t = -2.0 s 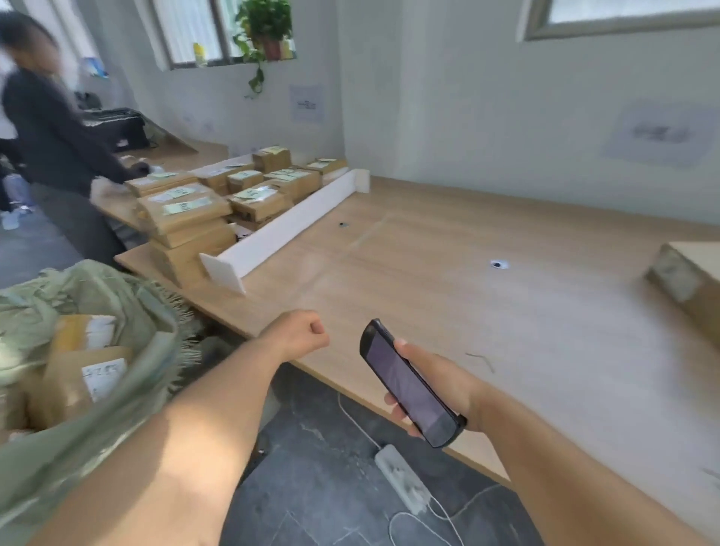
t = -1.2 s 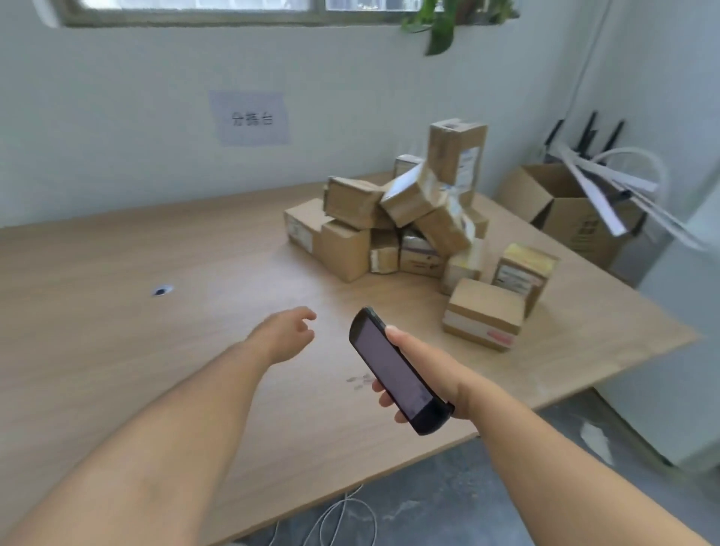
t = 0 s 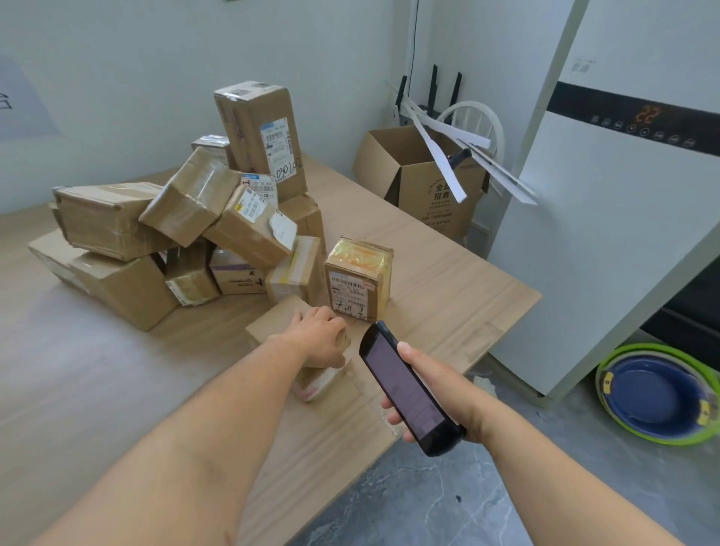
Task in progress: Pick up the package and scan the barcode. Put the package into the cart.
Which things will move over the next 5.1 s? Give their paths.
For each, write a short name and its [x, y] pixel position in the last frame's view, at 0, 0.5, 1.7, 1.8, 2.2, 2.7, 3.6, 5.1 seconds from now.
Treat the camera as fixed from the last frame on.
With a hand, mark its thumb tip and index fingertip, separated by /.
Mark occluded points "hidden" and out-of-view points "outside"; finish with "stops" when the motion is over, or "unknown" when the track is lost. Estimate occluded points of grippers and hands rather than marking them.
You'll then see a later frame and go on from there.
black handheld barcode scanner: [409, 388] [298, 437] [214, 506] [170, 539] outside outside hidden hidden
cardboard package with white and red tape: [295, 343] [215, 396] [113, 384] [71, 399] outside outside hidden hidden
left hand: [339, 360]/[339, 333] [226, 402]/[195, 371] [72, 419]/[91, 359] [22, 439]/[42, 372] outside outside unknown
right hand: [391, 345]/[377, 387] [276, 391]/[269, 434] [165, 469]/[189, 511] [105, 510]/outside outside outside unknown

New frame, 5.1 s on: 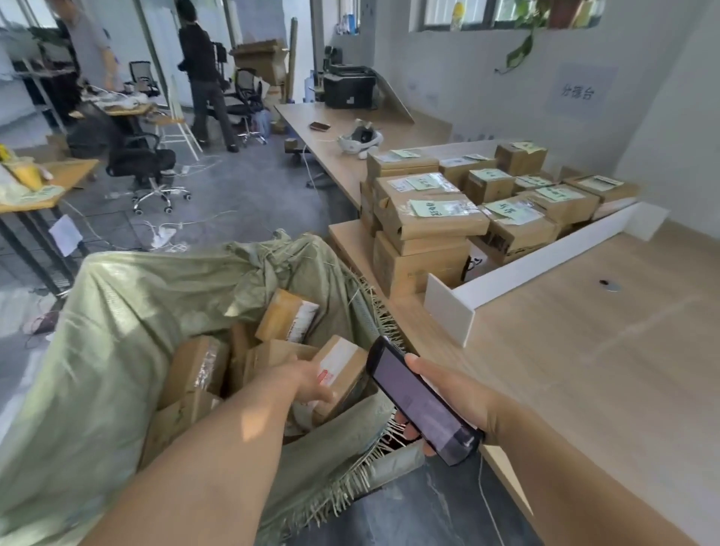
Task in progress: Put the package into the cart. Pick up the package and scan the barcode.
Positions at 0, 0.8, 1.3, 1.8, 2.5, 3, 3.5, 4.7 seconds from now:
black handheld barcode scanner: [423, 400] [413, 402] [515, 484] hidden hidden hidden hidden hidden
cardboard package with white and red tape: [334, 379] [304, 381] hidden hidden hidden hidden hidden hidden
left hand: [339, 399]/[321, 376] [338, 335]/[341, 312] [473, 368]/[472, 344] outside unknown
right hand: [397, 363]/[395, 407] [396, 357]/[384, 400] [527, 431]/[489, 477] unknown

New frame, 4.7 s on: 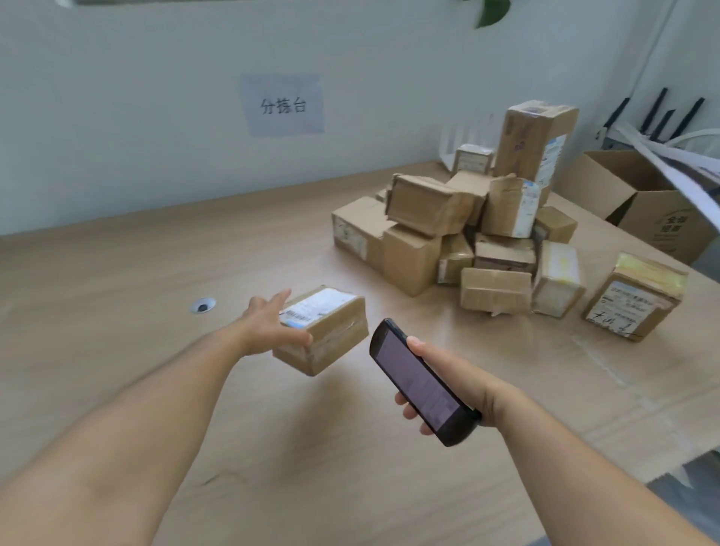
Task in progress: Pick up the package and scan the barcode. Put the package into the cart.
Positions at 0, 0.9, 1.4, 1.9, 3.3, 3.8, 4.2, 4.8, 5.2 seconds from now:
black handheld barcode scanner: [423, 382] [342, 448] [391, 485] [366, 495] outside outside hidden hidden hidden
cardboard package with white and blue label: [322, 329] [288, 371] [333, 402] [293, 353] outside hidden hidden hidden hidden
left hand: [307, 346]/[284, 295] [285, 395]/[263, 380] [313, 423]/[301, 395] [280, 358]/[261, 329] outside unknown
right hand: [399, 345]/[391, 384] [324, 407]/[317, 444] [371, 436]/[363, 480] [333, 455]/[336, 494] outside unknown

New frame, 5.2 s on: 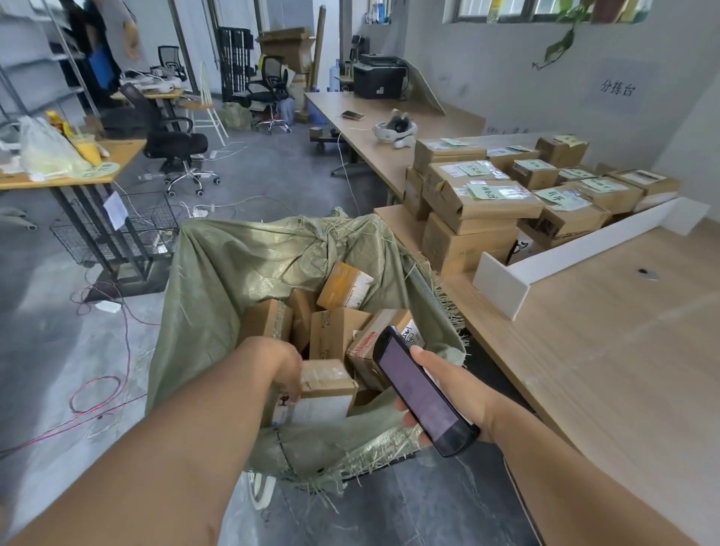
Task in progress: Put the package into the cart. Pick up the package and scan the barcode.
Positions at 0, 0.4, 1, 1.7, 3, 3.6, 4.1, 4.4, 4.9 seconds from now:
black handheld barcode scanner: [424, 391] [429, 403] [539, 444] hidden hidden hidden hidden hidden hidden
cardboard package with white and blue label: [315, 394] [295, 425] hidden hidden hidden hidden hidden hidden hidden
left hand: [294, 409]/[293, 387] [274, 414]/[275, 390] [448, 357]/[440, 340] outside unknown
right hand: [407, 354]/[395, 397] [413, 363]/[399, 404] [535, 399]/[505, 443] unknown

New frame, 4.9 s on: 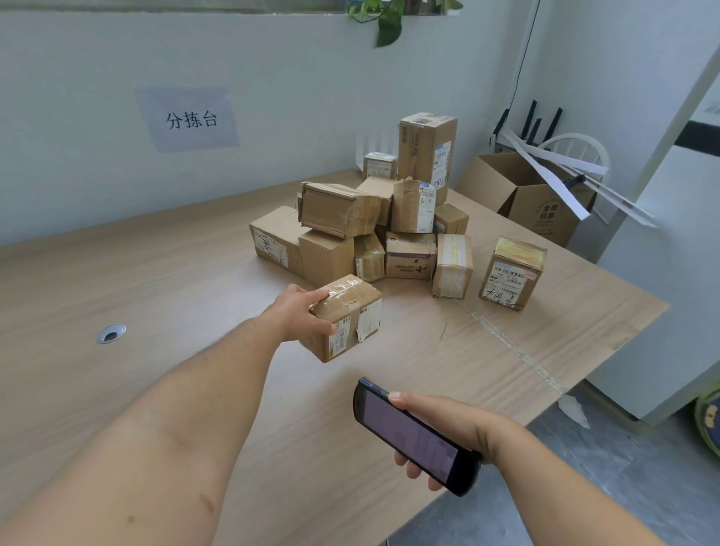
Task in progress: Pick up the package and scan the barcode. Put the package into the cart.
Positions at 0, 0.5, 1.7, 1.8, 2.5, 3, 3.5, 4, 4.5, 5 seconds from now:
black handheld barcode scanner: [416, 436] [388, 452] hidden hidden hidden hidden hidden outside [299, 448] [444, 384]
small cardboard package with two white labels: [343, 317] [291, 364] hidden hidden hidden hidden hidden hidden hidden hidden
left hand: [334, 326]/[325, 287] [273, 377]/[257, 326] unknown
right hand: [385, 397]/[389, 441] [354, 416]/[353, 458] unknown

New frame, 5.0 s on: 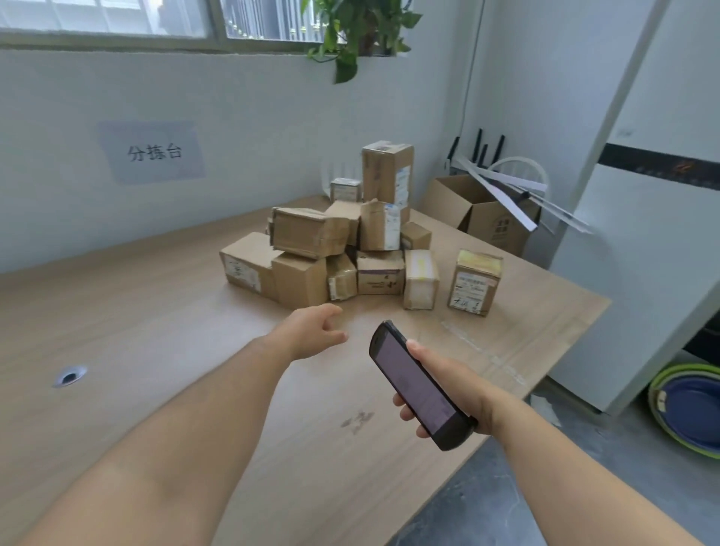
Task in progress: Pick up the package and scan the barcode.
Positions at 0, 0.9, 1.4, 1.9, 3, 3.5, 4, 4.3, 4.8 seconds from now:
black handheld barcode scanner: [421, 385] [553, 314] [534, 316] [453, 342] [253, 503] [277, 512] [298, 521] [252, 501] outside
cardboard package with yellow taped top: [475, 283] [495, 270] [481, 269] [395, 268] [79, 443] [87, 471] [96, 495] outside hidden
left hand: [347, 333]/[341, 310] [501, 284]/[507, 246] [489, 279]/[474, 244] [380, 289]/[344, 262] [80, 462]/outside [85, 494]/outside [97, 515]/outside outside unknown
right hand: [403, 344]/[394, 383] [544, 284]/[528, 312] [522, 287]/[509, 319] [432, 314]/[425, 349] [199, 492]/[224, 525] [224, 512]/[250, 545] [247, 521]/outside [195, 490]/[216, 536] outside

